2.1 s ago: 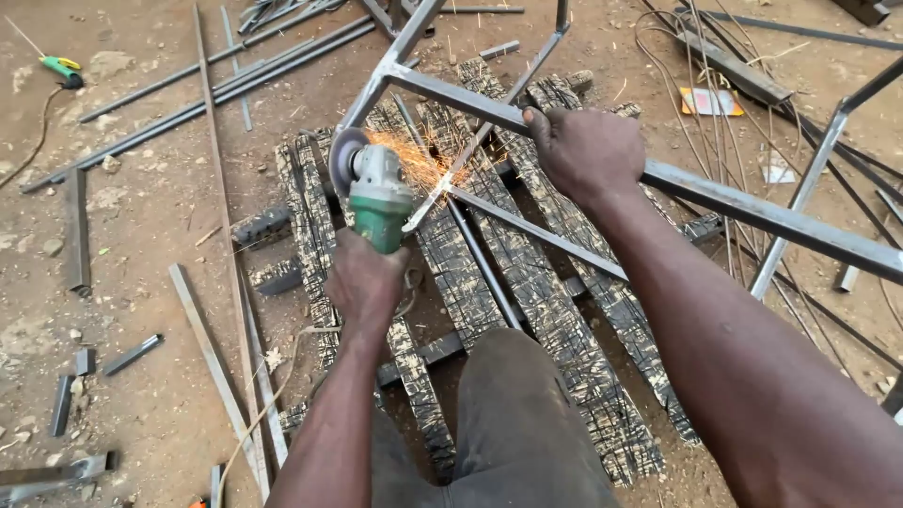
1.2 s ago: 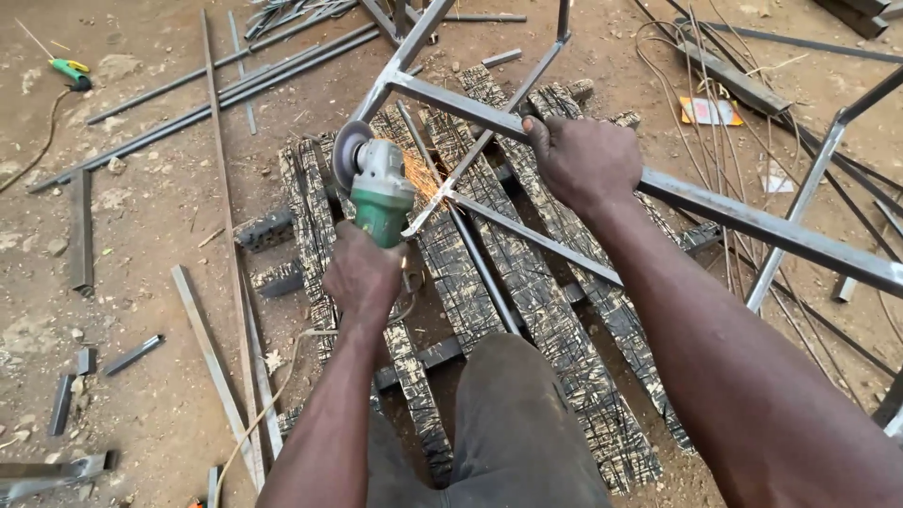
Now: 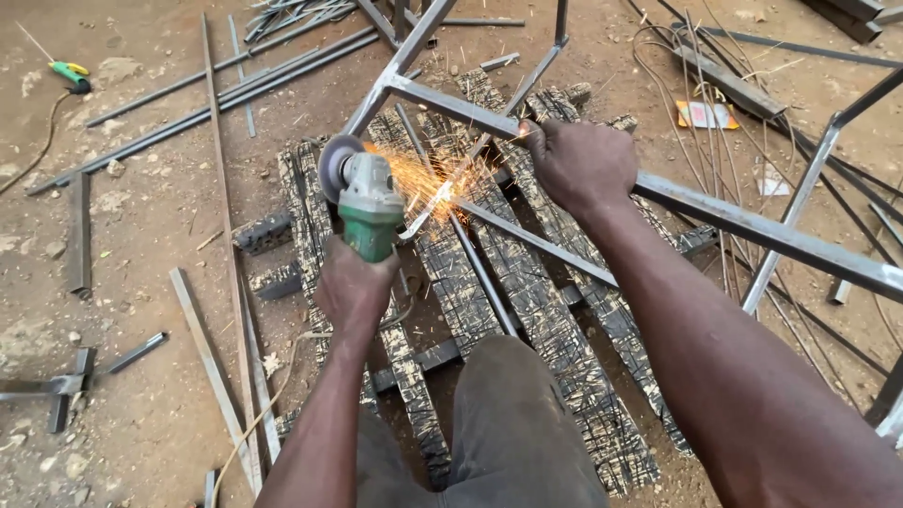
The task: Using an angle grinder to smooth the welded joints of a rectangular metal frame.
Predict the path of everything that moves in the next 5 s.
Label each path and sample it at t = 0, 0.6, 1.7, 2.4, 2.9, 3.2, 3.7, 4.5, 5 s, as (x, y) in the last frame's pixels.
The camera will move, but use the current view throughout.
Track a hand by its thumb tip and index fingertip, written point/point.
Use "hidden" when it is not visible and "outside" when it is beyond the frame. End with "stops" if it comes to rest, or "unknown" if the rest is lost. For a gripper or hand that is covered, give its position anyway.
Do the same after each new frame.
green angle grinder: (368, 220) (376, 219) (362, 242) (369, 235) (365, 252) (358, 236) (325, 294) (316, 354) (328, 358)
left hand: (397, 260)/(354, 249) (398, 259)/(354, 248) (387, 281)/(346, 269) (393, 276)/(352, 264) (392, 289)/(348, 278) (382, 278)/(341, 261) (358, 342)/(315, 320) (329, 394)/(296, 381) (336, 396)/(305, 373)
right hand: (524, 135)/(548, 155) (522, 132)/(544, 155) (523, 130)/(545, 155) (520, 127)/(548, 158) (523, 129)/(547, 156) (521, 130)/(544, 154) (526, 132)/(545, 149) (517, 148)/(536, 147) (520, 149)/(532, 126)

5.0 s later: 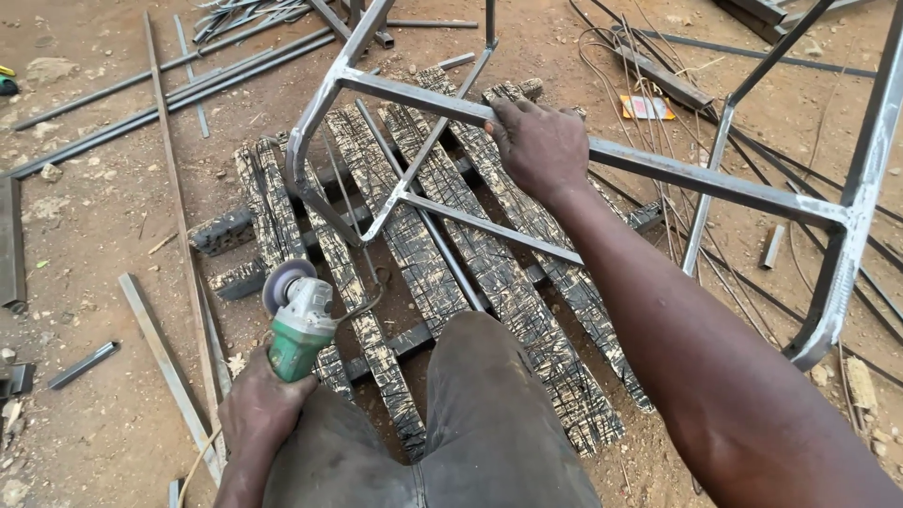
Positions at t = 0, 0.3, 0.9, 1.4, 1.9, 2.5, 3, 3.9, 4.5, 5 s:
green angle grinder: (301, 339) (304, 321) (328, 266) (335, 254) (335, 262) (327, 249) (328, 272) (229, 310) stops
welded rectangular metal frame: (595, 151) (579, 149) (563, 156) (564, 158) (567, 160) (562, 161) (571, 160) (538, 117) (516, 88) (493, 114)
left hand: (311, 375)/(277, 356) (325, 353)/(277, 335) (352, 298)/(314, 297) (367, 286)/(329, 289) (365, 292)/(328, 296) (357, 276)/(316, 279) (357, 297)/(324, 305) (264, 326)/(228, 346) (265, 330)/(241, 349) (262, 333)/(239, 343)
right hand: (480, 122)/(490, 103) (445, 115)/(457, 103) (434, 119)/(466, 129) (431, 116)/(468, 130) (435, 121)/(469, 133) (435, 118)/(466, 130) (436, 126)/(456, 114) unknown

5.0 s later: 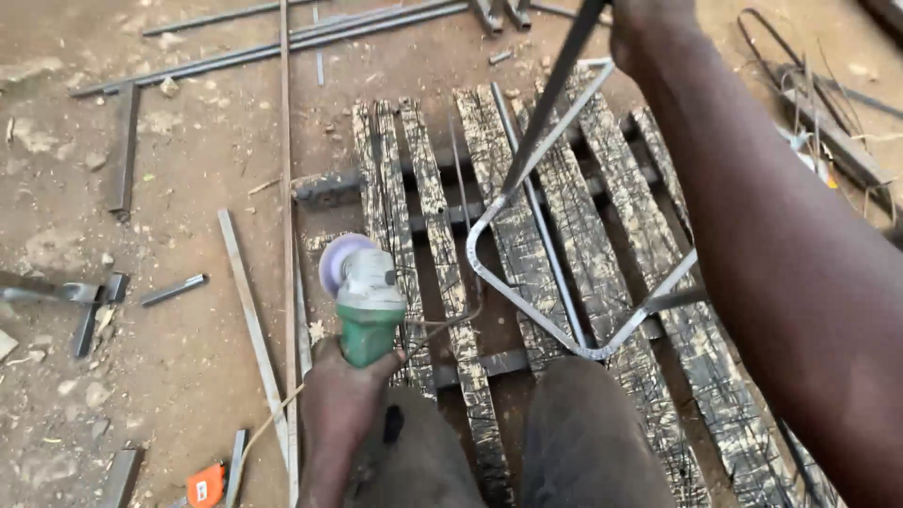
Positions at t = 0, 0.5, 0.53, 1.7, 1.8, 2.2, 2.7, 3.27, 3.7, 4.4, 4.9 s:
green angle grinder: (370, 319) (394, 334) (399, 336) (490, 312) (499, 322) (493, 333) (488, 303) (493, 330) (485, 302) (495, 325) (477, 301)
welded rectangular metal frame: (666, 158) (641, 189) (639, 191) (632, 197) stops
left hand: (402, 356)/(368, 354) (420, 376)/(389, 362) (423, 378)/(390, 362) (495, 326)/(498, 337) (498, 326)/(498, 336) (497, 332)/(496, 350) (493, 316)/(489, 335) (490, 336)/(495, 349) (486, 313)/(490, 322) (496, 330)/(493, 347) (476, 300)/(478, 321)

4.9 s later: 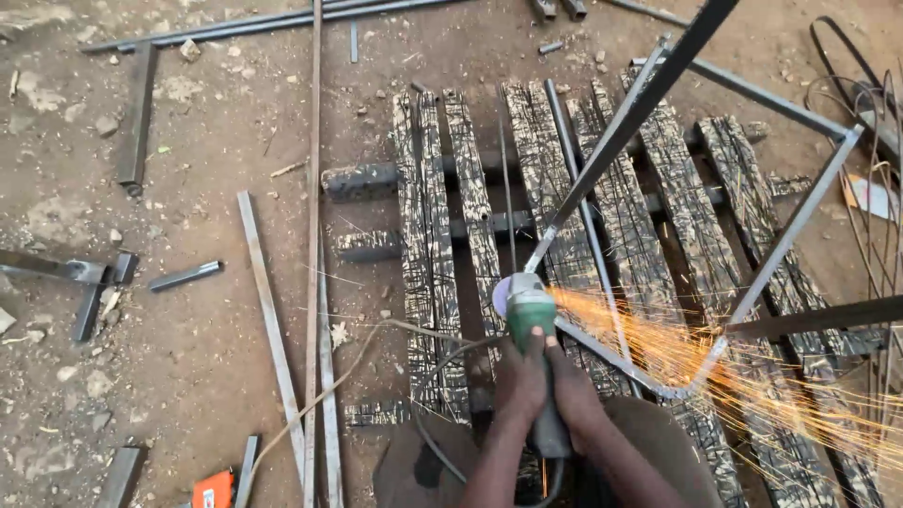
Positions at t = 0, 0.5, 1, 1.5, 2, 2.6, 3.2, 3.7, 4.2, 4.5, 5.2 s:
green angle grinder: (532, 319) (542, 323) (569, 373) (557, 356) (541, 341) (543, 356) (555, 324) (523, 317) (546, 327) (578, 347) (582, 337)
left hand: (533, 319)/(527, 338) (549, 330)/(540, 341) (566, 383)/(567, 395) (554, 362)/(557, 373) (540, 354)/(548, 356) (536, 362)/(546, 359) (553, 332)/(554, 343) (517, 320)/(543, 326) (543, 333)/(557, 338) (576, 354)/(574, 368) (585, 337)/(579, 358)
right hand: (550, 336)/(523, 360) (566, 345)/(546, 360) (587, 400)/(562, 416) (572, 378)/(558, 396) (558, 366)/(552, 381) (554, 372)/(553, 396) (571, 344)/(566, 364) (526, 332)/(547, 351) (562, 342)/(562, 360) (597, 370)/(602, 388) (601, 351)/(592, 376)

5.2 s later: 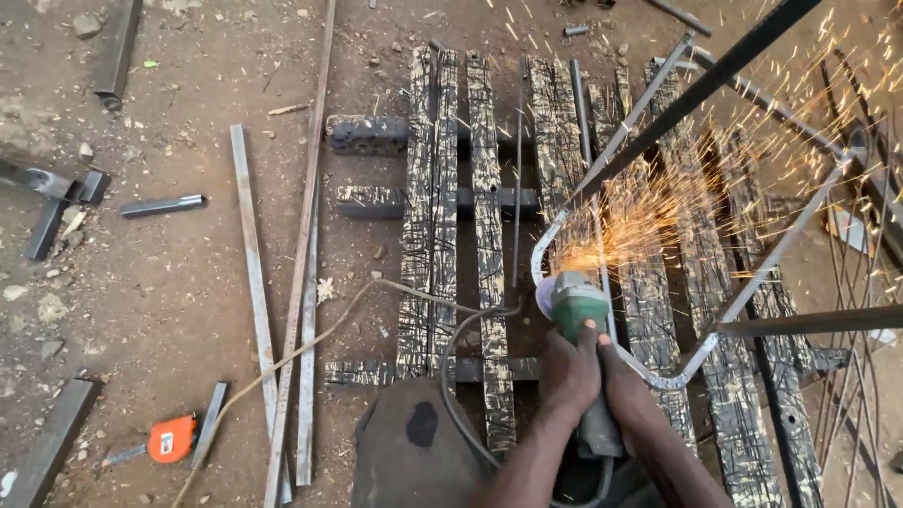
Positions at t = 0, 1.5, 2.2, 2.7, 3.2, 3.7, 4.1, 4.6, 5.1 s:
green angle grinder: (580, 316) (573, 260) (572, 330) (565, 322) (573, 333) (572, 324) (572, 306) (677, 419) (629, 384)
left hand: (584, 315)/(571, 337) (597, 270)/(556, 282) (578, 331)/(564, 349) (572, 330)/(560, 345) (586, 338)/(564, 346) (582, 336)/(561, 349) (596, 325)/(569, 335) (685, 425)/(659, 435) (647, 401)/(616, 397)
right hand: (601, 329)/(583, 355) (589, 280)/(563, 310) (593, 351)/(563, 374) (585, 343)/(576, 368) (585, 343)/(580, 373) (581, 344)/(576, 374) (585, 329)/(571, 354) (693, 448)/(651, 457) (644, 411)/(618, 418)

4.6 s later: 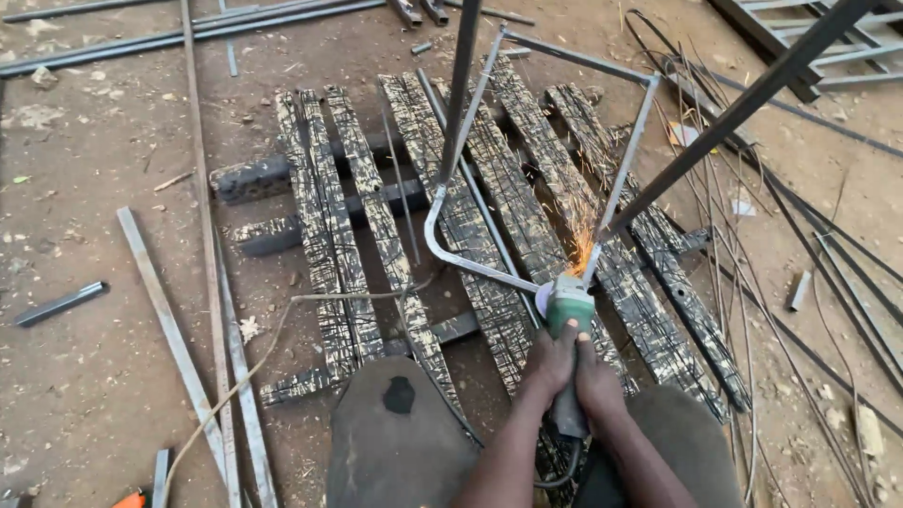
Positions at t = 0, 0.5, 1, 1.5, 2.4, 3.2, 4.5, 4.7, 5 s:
green angle grinder: (570, 316) (525, 303) (596, 327) (590, 323) (589, 325) (607, 325) (601, 328) (610, 308) (605, 310)
left hand: (572, 316)/(567, 338) (537, 308)/(525, 321) (605, 328)/(589, 340) (602, 328)/(587, 339) (598, 327)/(588, 340) (617, 326)/(604, 339) (609, 328)/(594, 351) (606, 334)/(589, 354) (614, 313)/(604, 333)
right hand: (582, 330)/(565, 359) (537, 316)/(532, 338) (606, 340)/(596, 363) (605, 338)/(599, 356) (605, 338)/(597, 359) (599, 336)/(603, 349) (623, 339)/(594, 361) (632, 322)/(597, 353) (627, 323)/(597, 351)

